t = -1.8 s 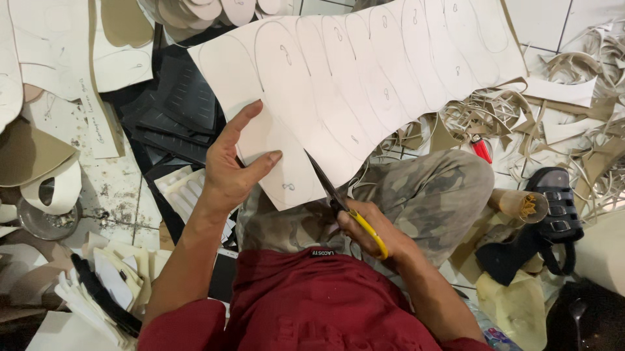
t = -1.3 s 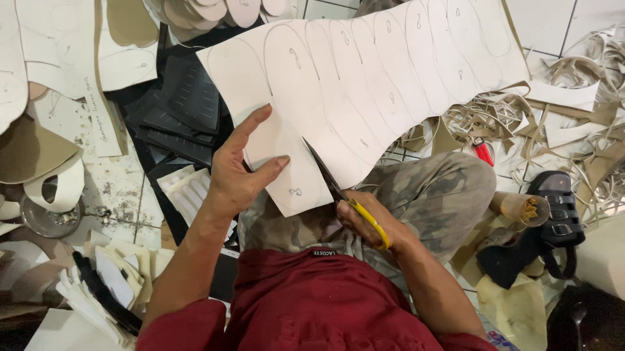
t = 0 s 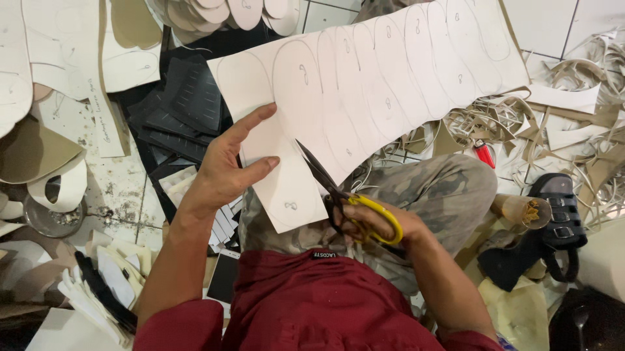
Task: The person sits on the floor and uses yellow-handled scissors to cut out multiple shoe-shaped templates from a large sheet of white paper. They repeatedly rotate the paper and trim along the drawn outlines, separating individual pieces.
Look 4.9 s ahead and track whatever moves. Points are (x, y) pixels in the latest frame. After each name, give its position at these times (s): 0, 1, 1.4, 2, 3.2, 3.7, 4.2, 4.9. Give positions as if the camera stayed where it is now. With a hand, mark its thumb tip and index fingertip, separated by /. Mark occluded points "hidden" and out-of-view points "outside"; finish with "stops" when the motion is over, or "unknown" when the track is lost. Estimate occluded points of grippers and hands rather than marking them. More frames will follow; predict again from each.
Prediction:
yellow-handled scissors: (340, 195) (338, 202) (336, 197) (332, 211) (319, 178) (317, 180) (339, 198) (346, 199)
large white sheet with drawn outlines: (364, 90) (367, 93) (374, 95) (376, 100) (386, 88) (395, 84) stops
white insole cutout: hidden hidden hidden hidden hidden (278, 191) (297, 202) (322, 210)
left hand: (273, 158)/(267, 104) (270, 149)/(256, 97) (281, 159)/(266, 103) (285, 172)/(269, 123) (291, 174)/(281, 139) (290, 191)/(287, 159) (303, 182)/(300, 154) (331, 185)/(325, 153)
right hand: (344, 212)/(340, 223) (330, 215)/(342, 222) (328, 210)/(340, 223) (318, 214)/(328, 221) (303, 187)/(303, 197) (312, 182)/(314, 203) (336, 209)/(326, 207) (340, 206)/(331, 202)

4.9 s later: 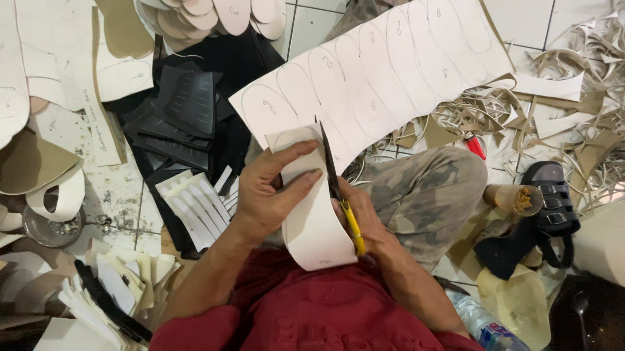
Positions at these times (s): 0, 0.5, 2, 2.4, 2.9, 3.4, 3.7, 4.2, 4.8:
yellow-handled scissors: (337, 192) (341, 183) (401, 170) (382, 176) (366, 176) (377, 166) (379, 166) (379, 172) (372, 174)
white insole cutout: (311, 200) (306, 195) (267, 160) (295, 88) (319, 87) (323, 83) (323, 83) (331, 81) (322, 76)
left hand: (319, 175)/(311, 144) (320, 178)/(322, 146) (257, 137)/(217, 102) (316, 141)/(252, 78) (365, 140)/(338, 96) (378, 145)/(353, 103) (379, 146)/(358, 103) (364, 138)/(352, 96) (359, 136)/(351, 98)
right hand: (332, 199)/(323, 197) (331, 196)/(330, 188) (390, 175)/(393, 186) (371, 184)/(367, 196) (364, 188)/(341, 189) (374, 173)/(353, 180) (375, 170)/(357, 181) (378, 172)/(368, 188) (366, 181)/(354, 185)

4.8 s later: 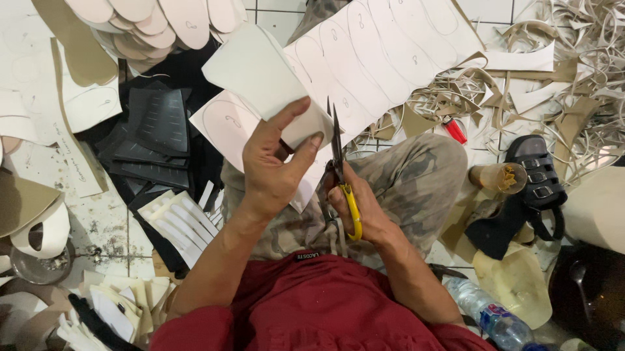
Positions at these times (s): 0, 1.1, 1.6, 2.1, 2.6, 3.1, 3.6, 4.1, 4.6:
yellow-handled scissors: (341, 175) (335, 184) (347, 189) (350, 191) (350, 186) (345, 178) stops
white insole cutout: (269, 86) (284, 96) (287, 105) (287, 117) (292, 124) (299, 137) (303, 154) (306, 154) (304, 160)
left hand: (317, 141)/(302, 104) (292, 138)/(285, 108) (310, 146)/(297, 105) (301, 147)/(286, 100) (308, 152)/(296, 102) (304, 150)/(305, 116) (309, 160)/(301, 116) (313, 162)/(308, 122) (308, 167)/(304, 125)
right hand: (335, 184)/(326, 188) (328, 197)/(320, 186) (329, 183)/(330, 194) (337, 197)/(323, 179) (331, 192)/(323, 184) (343, 177)/(327, 180) (346, 180)/(324, 171) (344, 179)/(323, 162) (345, 178)/(333, 182)

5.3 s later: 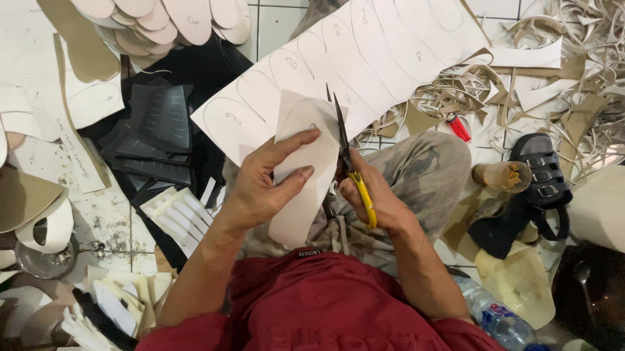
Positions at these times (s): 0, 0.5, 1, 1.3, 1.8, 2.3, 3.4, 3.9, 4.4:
yellow-handled scissors: (352, 168) (357, 173) (363, 177) (370, 170) (394, 151) (344, 180) stops
white insole cutout: (303, 166) (294, 169) (283, 173) (285, 194) (303, 157) (268, 121) (256, 120) (254, 102) (261, 88)
left hand: (310, 171)/(316, 134) (302, 174)/(312, 138) (291, 179)/(305, 145) (290, 203)/(319, 169) (336, 207)/(331, 155) (325, 140)/(304, 104) (329, 148)/(315, 122) (317, 147)/(296, 112) (315, 148)/(288, 106)
right hand: (346, 176)/(341, 175) (351, 176)/(349, 185) (358, 184)/(366, 192) (365, 181)/(358, 190) (355, 148)/(343, 154) (344, 204)/(326, 200) (344, 184)/(334, 192) (348, 186)/(338, 193) (343, 186)/(332, 187)

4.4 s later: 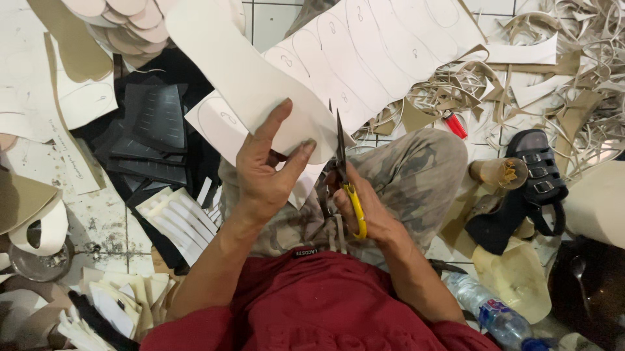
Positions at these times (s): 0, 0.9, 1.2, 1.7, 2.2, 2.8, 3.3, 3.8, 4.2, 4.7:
yellow-handled scissors: (345, 178) (346, 176) (350, 177) (352, 179) (363, 165) (367, 140) (360, 147) (335, 212) (326, 202) (320, 198)
large white sheet with drawn outlines: (344, 70) (344, 70) (344, 70) (344, 70) (344, 70) (344, 70) (332, 71) (310, 59) (307, 67) (309, 79)
white insole cutout: (256, 86) (267, 86) (274, 91) (273, 93) (288, 108) outside outside hidden hidden hidden
left hand: (311, 147)/(284, 104) (309, 152)/(291, 101) (310, 155)/(295, 106) (300, 158)/(291, 112) (297, 156)/(300, 128) outside (267, 174)/(225, 132) (242, 119)/(190, 68) (258, 140)/(210, 87) (257, 152)/(219, 101)
right hand: (340, 184)/(329, 185) (339, 183)/(331, 190) (346, 179)/(337, 190) (351, 184)/(347, 196) (355, 164)/(346, 181) (363, 143)/(355, 163) (344, 153)/(350, 163) (338, 222)/(328, 231) (322, 211)/(323, 221) (316, 207)/(325, 217)

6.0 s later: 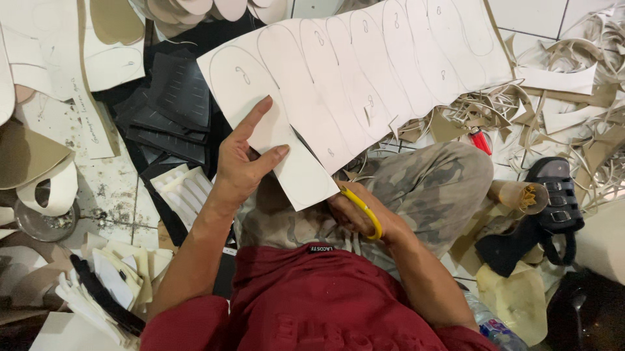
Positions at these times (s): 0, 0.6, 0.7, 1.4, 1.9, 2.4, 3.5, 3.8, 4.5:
yellow-handled scissors: (347, 195) (344, 223) (345, 224) (347, 230) (336, 183) (332, 179) (306, 157) (325, 186) (337, 190)
large white sheet with drawn outlines: (353, 83) (356, 88) (356, 87) (357, 90) (360, 88) (358, 88) (372, 73) stops
white insole cutout: hidden hidden hidden hidden hidden hidden (266, 171) (282, 178) (290, 180)
left hand: (288, 152)/(266, 102) (280, 154)/(265, 114) (274, 148)/(252, 107) (285, 157)/(261, 116) (282, 156)/(255, 110) (279, 158)/(253, 110) (268, 166)/(259, 127) (286, 169)/(265, 125) (297, 177)/(288, 135)
right hand: (326, 202)/(336, 214) (320, 212)/(331, 231) (320, 215)/(328, 235) (320, 218)/(319, 227) (334, 223)/(317, 204) (335, 209)/(315, 188) (298, 163)/(314, 178) (318, 197)/(310, 193) (334, 193)/(332, 202)

